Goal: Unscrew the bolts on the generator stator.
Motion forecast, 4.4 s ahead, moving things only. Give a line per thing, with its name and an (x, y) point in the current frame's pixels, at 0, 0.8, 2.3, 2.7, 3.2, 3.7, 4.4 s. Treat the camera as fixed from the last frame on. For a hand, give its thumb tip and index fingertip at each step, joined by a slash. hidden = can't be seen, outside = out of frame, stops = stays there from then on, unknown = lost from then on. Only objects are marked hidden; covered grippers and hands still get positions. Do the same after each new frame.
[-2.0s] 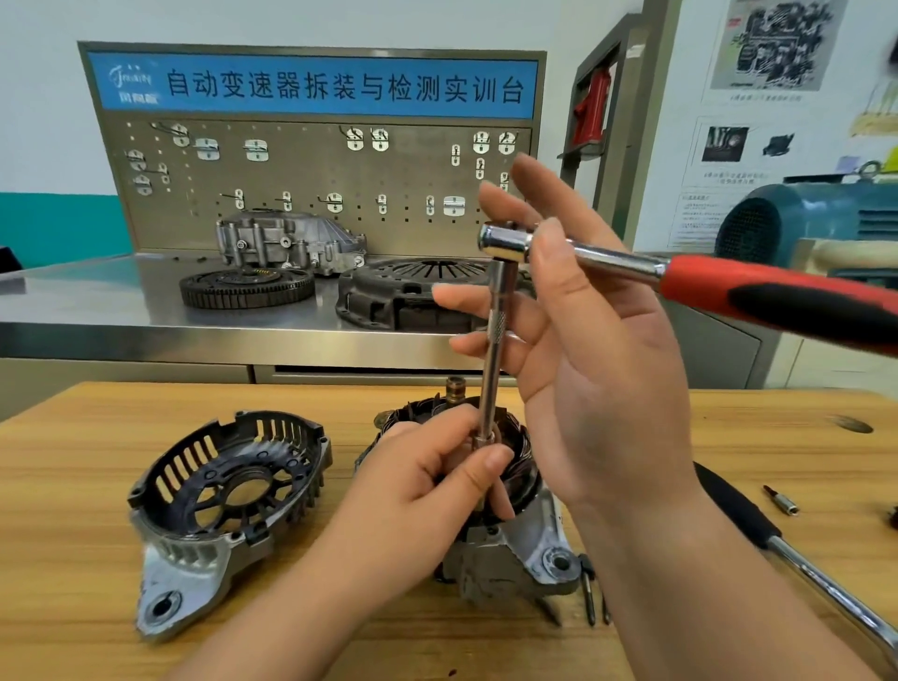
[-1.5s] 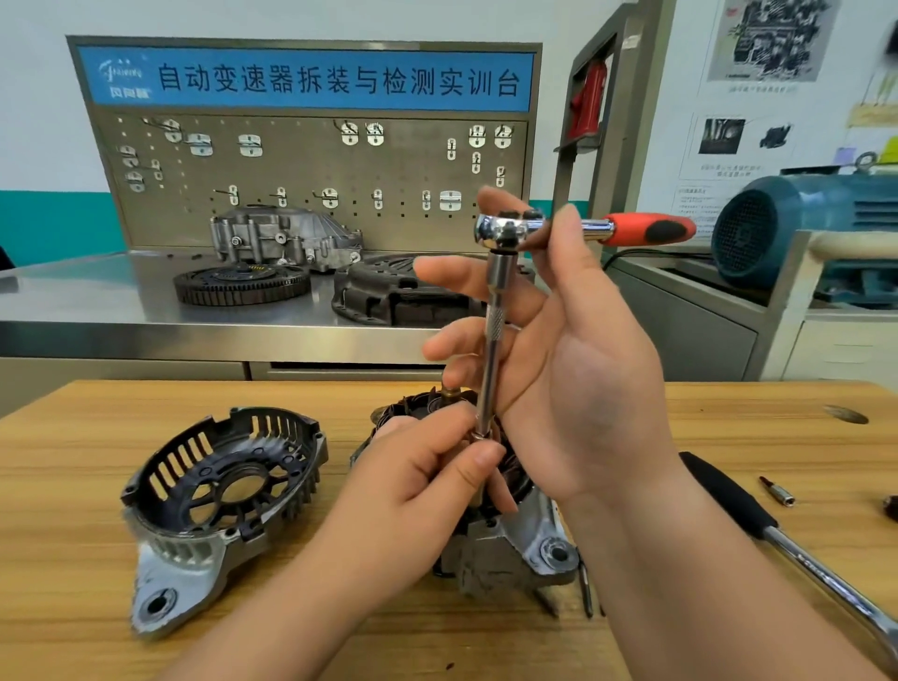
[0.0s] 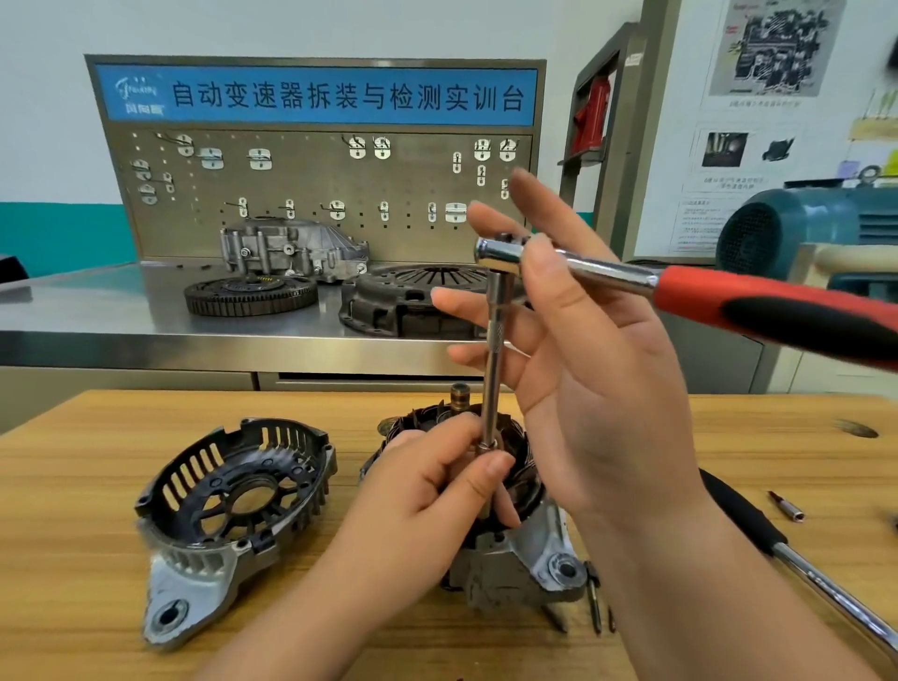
red-handled ratchet wrench: (659, 288) (659, 275) (614, 248) (594, 257) (658, 272) (661, 285) (665, 272)
left hand: (511, 451)/(515, 461) (503, 443)/(509, 461) (505, 453)/(508, 474) (503, 448)/(510, 480) (498, 449)/(514, 480) (517, 459)/(519, 467) (503, 446)/(513, 468)
right hand: (526, 252)/(495, 186) (533, 243)/(486, 194) (561, 228)/(474, 200) (571, 241)/(472, 222) (557, 231)/(493, 188) (533, 247)/(501, 171) (562, 226)/(497, 182)

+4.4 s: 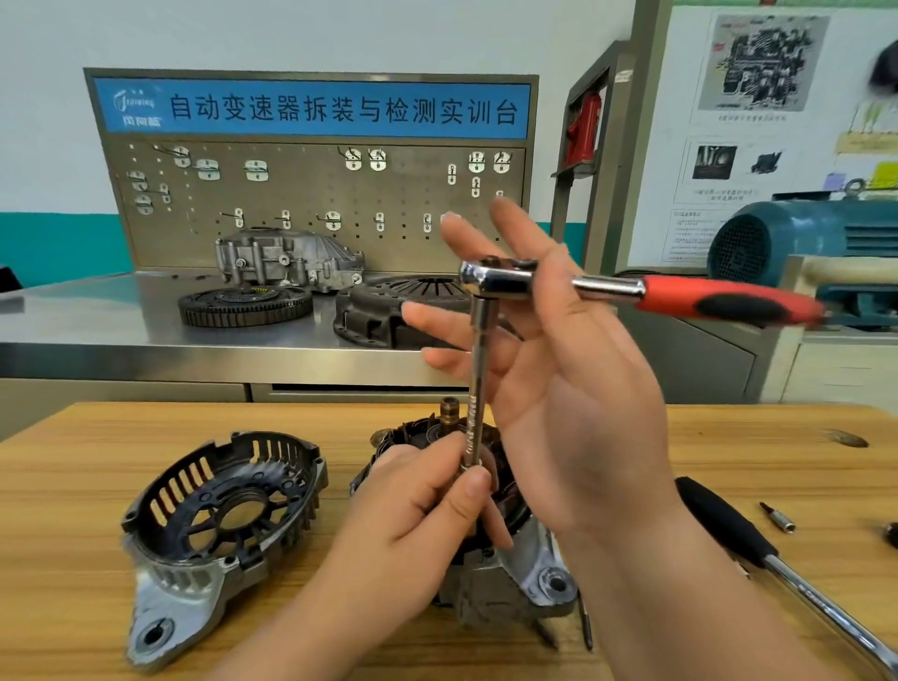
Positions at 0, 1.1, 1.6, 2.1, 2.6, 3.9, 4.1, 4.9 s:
red-handled ratchet wrench: (643, 292) hidden hidden (581, 299) hidden hidden hidden hidden
long thin extension bar: (478, 379) (469, 381) (465, 382) (461, 355) (348, 255) (250, 199) (277, 210) (594, 432)
slim chrome socket: (471, 472) (470, 475) (471, 477) (453, 456) hidden hidden hidden hidden
dark stator bolt: hidden hidden hidden hidden hidden (651, 622) (680, 627) (685, 628)
left hand: (489, 462)/(501, 483) (500, 470)/(504, 465) (502, 475)/(510, 463) (487, 441)/(493, 441) (359, 347)/(375, 407) (294, 316)/(299, 380) (300, 319)/(306, 383) (511, 486)/(496, 573)
right hand: (542, 247)/(480, 203) (469, 277)/(468, 201) (495, 279)/(469, 218) (549, 221)/(440, 228) (454, 517)/(507, 555) (649, 567)/(678, 597) (680, 590)/(699, 615) (780, 393)/(733, 360)

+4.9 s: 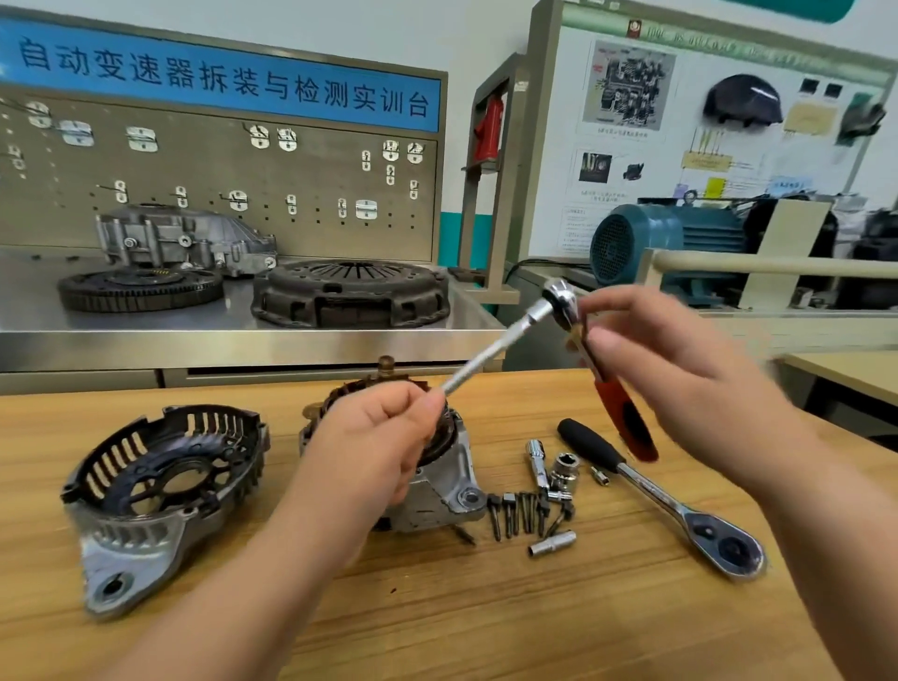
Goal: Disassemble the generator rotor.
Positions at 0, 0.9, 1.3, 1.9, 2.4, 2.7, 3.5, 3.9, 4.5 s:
red-handled ratchet wrench: (603, 376) (727, 520) (669, 523) (729, 494) (669, 549) (651, 565) (639, 532) stops
long thin extension bar: (494, 350) (545, 412) (676, 448) (682, 447) (612, 489) (612, 494) (612, 507) (612, 515) (612, 515)
slotted generator end cover: (166, 486) (166, 486) (166, 486) (166, 486) (166, 486) (166, 486) (166, 486) (170, 484) (100, 465)
left hand: (442, 398)/(434, 452) (487, 446)/(494, 489) (634, 517)/(654, 580) (617, 498)/(631, 478) (628, 520)/(603, 496) (618, 530)/(607, 510) (324, 470)/(293, 441) (298, 514)/(270, 473) (270, 463)/(271, 442)
right hand: (593, 319)/(575, 305) (721, 403)/(659, 382) (660, 386)/(634, 437) (642, 445)/(643, 454) (623, 502)/(607, 502) (624, 499)/(603, 499) (463, 485)/(468, 465) (454, 488)/(437, 485) (456, 483)/(436, 487)

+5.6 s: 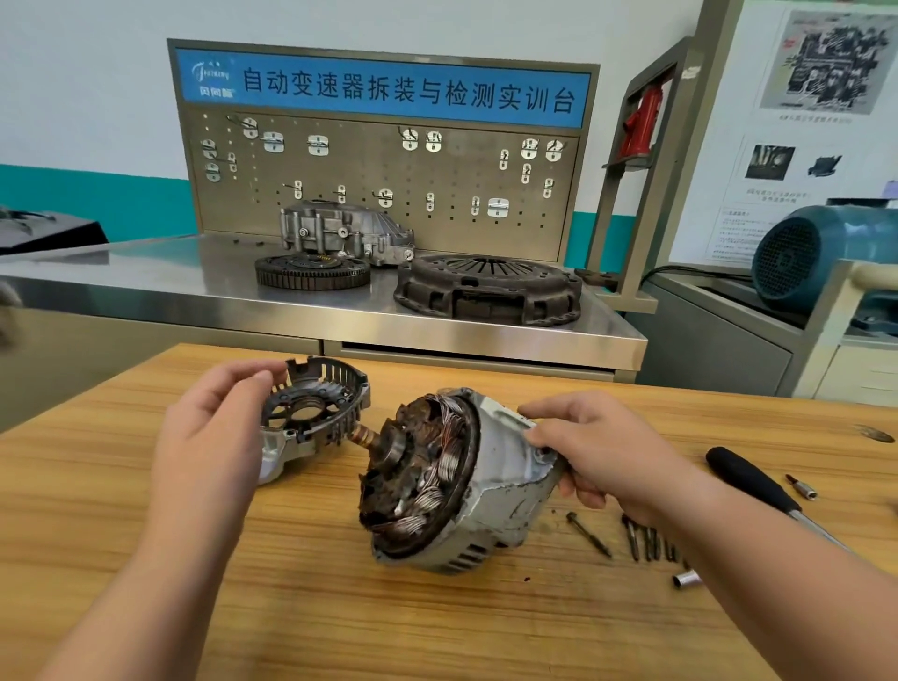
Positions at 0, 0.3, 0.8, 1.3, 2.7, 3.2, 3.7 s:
generator body with rotor and pulley: (452, 477) (458, 481) (458, 480) (463, 497) (558, 523) (598, 511) (644, 497)
large black-handled ratchet wrench: (807, 524) (807, 524) (807, 524) (807, 524) (807, 524) (834, 550) outside
left hand: (256, 374)/(290, 360) (394, 417)/(405, 407) (385, 430)/(402, 433) (350, 409)/(366, 395) (555, 607)/(502, 415) unknown
right hand: (525, 429)/(507, 404) (550, 415)/(522, 415) (476, 549)/(466, 504) (530, 562)/(554, 528) (751, 397)/(742, 411) (864, 559)/(893, 584) outside

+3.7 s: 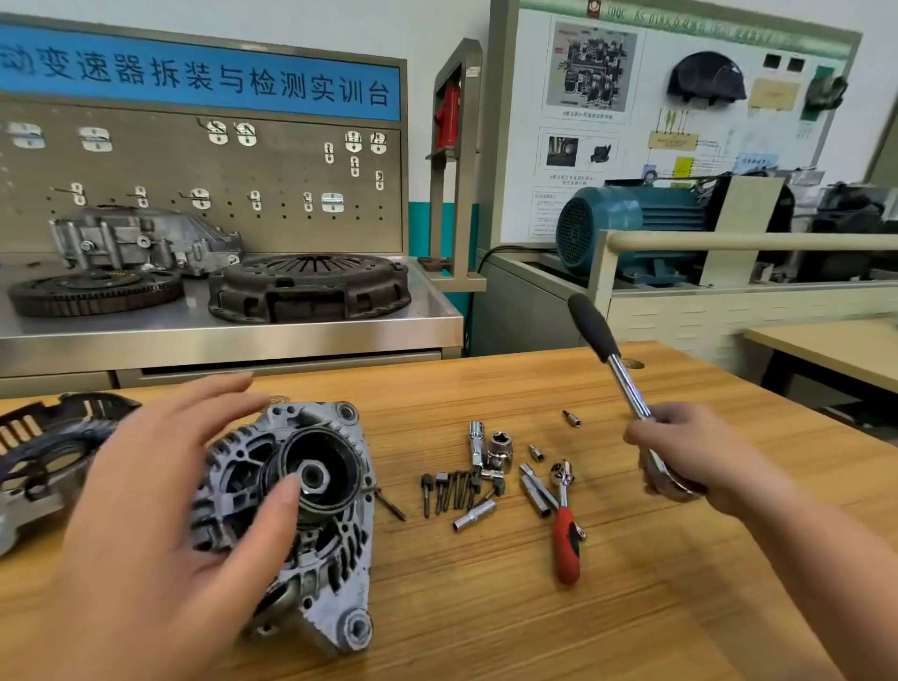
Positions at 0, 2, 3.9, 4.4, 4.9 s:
large black-handled ratchet wrench: (631, 393) (432, 500) (400, 508) (408, 530) (416, 552)
short thick extension bar: (476, 445) (476, 445) (451, 427) (472, 437) (491, 448)
large chrome socket: (500, 449) (499, 397) (494, 434) (511, 443) (528, 441)
left hand: (298, 436)/(278, 368) (428, 404)/(466, 415) (391, 423)/(424, 386) unknown
right hand: (628, 439)/(634, 449) (499, 373)/(478, 384) (431, 462)/(418, 417) (436, 473)/(418, 448) (490, 504)/(520, 462)

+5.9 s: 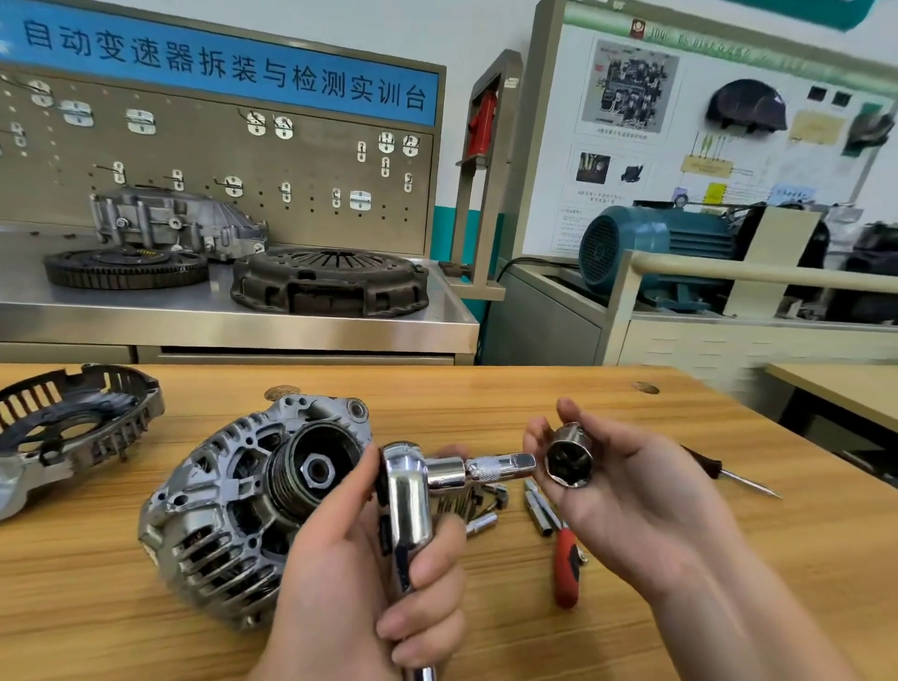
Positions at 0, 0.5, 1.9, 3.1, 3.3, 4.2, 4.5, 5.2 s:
generator body with rotor and pulley: (255, 506) (255, 506) (255, 506) (255, 506) (255, 506) (268, 517) (277, 512) (295, 480)
large black-handled ratchet wrench: (413, 590) (407, 593) (408, 601) (440, 625) (484, 605) (512, 563) (499, 544) (515, 473)
short thick extension bar: (477, 470) (482, 469) (468, 473) (433, 417) (424, 403) (400, 426) (390, 427) (406, 389)
large chrome socket: (568, 456) (558, 470) (531, 458) (417, 416) (387, 405) (325, 453) (331, 450) (360, 410)
left hand: (391, 432)/(470, 463) (388, 442)/(483, 438) (353, 454)/(437, 449) (414, 409)/(501, 390) (485, 373)/(588, 387) (267, 567)/(300, 416) (286, 565)/(294, 434) (308, 478)/(311, 406)
right hand: (562, 410)/(547, 394) (548, 418)/(534, 426) (524, 387)/(522, 409) (469, 430)/(437, 380) (458, 437)/(465, 314) (444, 369)/(441, 368) (423, 375)/(412, 380) (409, 349)/(434, 372)

